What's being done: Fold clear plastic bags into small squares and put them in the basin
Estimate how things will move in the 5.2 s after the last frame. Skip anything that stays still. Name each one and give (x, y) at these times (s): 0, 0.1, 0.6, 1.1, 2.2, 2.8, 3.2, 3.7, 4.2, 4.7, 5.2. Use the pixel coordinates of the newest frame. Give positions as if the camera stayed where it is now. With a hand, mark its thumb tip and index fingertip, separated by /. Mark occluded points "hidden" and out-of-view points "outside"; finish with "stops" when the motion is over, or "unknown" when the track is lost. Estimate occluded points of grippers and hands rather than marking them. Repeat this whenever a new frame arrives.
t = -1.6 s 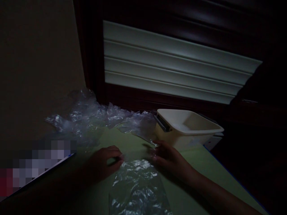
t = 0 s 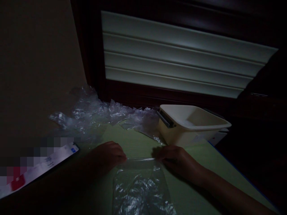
clear plastic bag: (141, 187) (141, 187) (141, 185) (141, 184) (141, 188) (140, 196) (141, 189) (140, 188) (139, 180) (138, 176) (139, 175)
left hand: (120, 159)/(127, 164) (120, 159)/(127, 164) (123, 153)/(127, 157) (122, 156)/(124, 158) (119, 163)/(121, 167) (117, 163)/(122, 171) (115, 162)/(120, 172) (118, 161)/(123, 169) (124, 160)/(126, 159) (124, 158)/(126, 156) (120, 157)/(124, 159)
right hand: (159, 160)/(154, 164) (160, 160)/(152, 163) (156, 161)/(151, 150) (157, 161)/(158, 161) (160, 167)/(157, 173) (142, 165)/(135, 167) (168, 166)/(159, 168) (152, 158)/(153, 159) (154, 152)/(156, 154) (154, 162)/(159, 159) (155, 161)/(156, 160)

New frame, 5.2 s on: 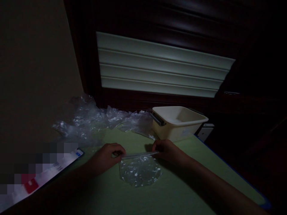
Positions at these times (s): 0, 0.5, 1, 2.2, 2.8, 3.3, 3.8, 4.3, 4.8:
clear plastic bag: (140, 169) (139, 168) (135, 169) (128, 168) (139, 167) (139, 165) (138, 164) stops
left hand: (122, 156)/(125, 157) (124, 155)/(125, 160) (117, 162)/(129, 160) (117, 183)/(127, 177) (118, 179)/(127, 176) (119, 167)/(126, 157) (119, 163)/(120, 145) (120, 160)/(121, 157) (120, 164)/(122, 159)
right hand: (152, 156)/(153, 155) (157, 147)/(150, 144) (144, 185)/(137, 176) (131, 194)/(127, 163) (154, 164)/(147, 153) (152, 160)/(153, 159) (149, 159)/(151, 157) (147, 162)/(145, 153) (150, 162)/(145, 153)

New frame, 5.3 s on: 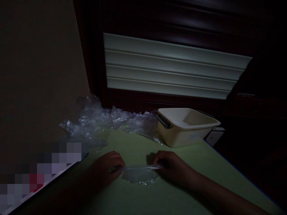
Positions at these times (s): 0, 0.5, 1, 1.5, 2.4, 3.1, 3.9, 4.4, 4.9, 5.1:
clear plastic bag: (140, 173) (135, 173) (133, 175) (131, 173) (131, 170) (139, 164) (137, 170) (137, 164) (138, 167) (138, 167)
right hand: (157, 170)/(153, 169) (146, 207)/(134, 179) outside/(135, 176) outside/(127, 170) (148, 180)/(133, 187) (150, 173)/(144, 177) (147, 178)/(148, 185) (144, 176)/(145, 180) (146, 176)/(146, 180) (146, 176)/(144, 181)

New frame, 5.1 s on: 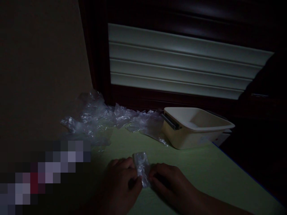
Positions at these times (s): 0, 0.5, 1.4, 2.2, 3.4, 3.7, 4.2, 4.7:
clear plastic bag: (142, 169) (139, 170) (137, 170) (143, 170) (145, 181) (144, 182) (139, 178) (138, 167)
left hand: (137, 176)/(139, 186) (135, 176)/(135, 189) (130, 180)/(133, 187) (130, 179)/(137, 182) (138, 183)/(140, 189) (136, 180)/(137, 184) (134, 168)/(131, 174) (132, 163)/(128, 174)
right hand: (151, 180)/(149, 186) (151, 184)/(139, 181) (153, 185)/(140, 180) (153, 178)/(149, 179) (153, 180)/(148, 186) (148, 172)/(149, 175) (147, 171)/(145, 174) (144, 167)/(142, 160)

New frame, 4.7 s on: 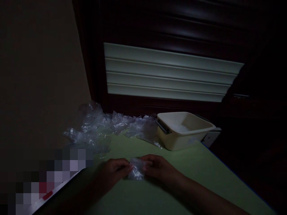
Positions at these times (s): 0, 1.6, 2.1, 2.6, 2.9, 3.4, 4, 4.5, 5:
clear plastic bag: (137, 169) (166, 125) (164, 127) (164, 130) hidden hidden hidden hidden hidden
clear plastic glove: hidden hidden hidden hidden hidden hidden (99, 139) (117, 130) (126, 143)
right hand: (142, 168)/(140, 163) (168, 123)/(167, 121) (165, 128)/(165, 126) (167, 134)/(164, 130) (167, 129)/(165, 130) (143, 120)/(142, 121) (101, 145)/(101, 141) (122, 111)/(122, 115) (136, 131)/(132, 131)

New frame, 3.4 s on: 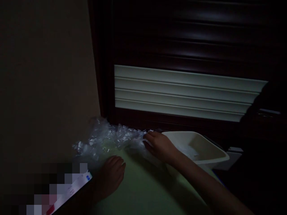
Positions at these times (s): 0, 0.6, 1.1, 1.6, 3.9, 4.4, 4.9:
clear plastic glove: hidden (104, 151) (120, 146) (126, 165) (125, 202) (128, 206) (133, 193)
left hand: (122, 168)/(127, 167) (118, 184)/(117, 184) (113, 169)/(119, 167) (117, 171)/(118, 158) (115, 161)/(117, 162) (108, 173)/(114, 172) (116, 171)/(115, 173)
right hand: (146, 142)/(144, 140) (104, 159)/(105, 154) (126, 128)/(126, 131) (136, 156)/(133, 153) (143, 170)/(147, 174) (157, 173)/(158, 171) (149, 170)/(150, 164)

